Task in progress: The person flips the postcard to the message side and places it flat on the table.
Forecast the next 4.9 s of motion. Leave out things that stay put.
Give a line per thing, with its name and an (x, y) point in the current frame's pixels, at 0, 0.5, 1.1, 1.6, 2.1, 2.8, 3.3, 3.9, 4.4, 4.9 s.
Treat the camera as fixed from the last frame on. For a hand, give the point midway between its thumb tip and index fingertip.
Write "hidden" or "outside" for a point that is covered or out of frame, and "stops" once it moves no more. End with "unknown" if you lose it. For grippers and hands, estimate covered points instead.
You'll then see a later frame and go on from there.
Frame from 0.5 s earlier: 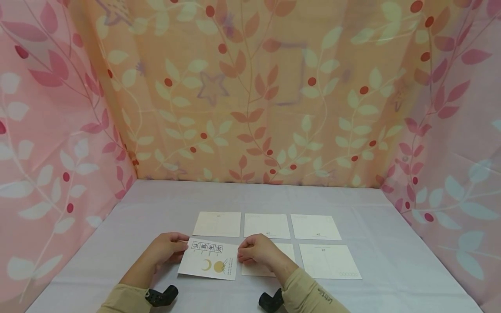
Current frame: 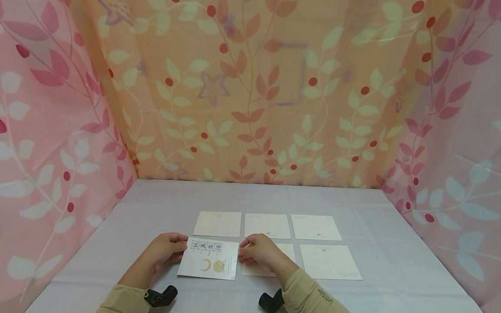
white postcard with moon illustration and Chinese characters: (209, 258) (210, 255) (212, 252) (214, 248) (215, 247) stops
left hand: (186, 246) (186, 244) (187, 241) (188, 240) (188, 240) (188, 238) (188, 234) (188, 237) (189, 240) (190, 242)

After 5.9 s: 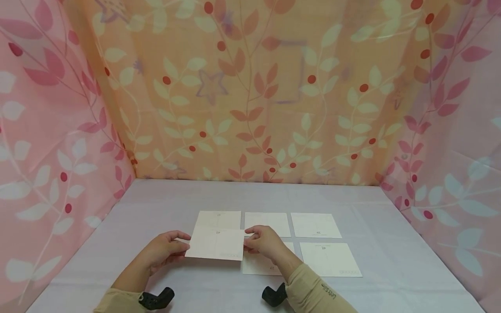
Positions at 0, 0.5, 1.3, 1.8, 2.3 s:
white postcard with moon illustration and Chinese characters: (216, 244) (214, 248) (212, 253) stops
right hand: (243, 240) (239, 243) (236, 250) stops

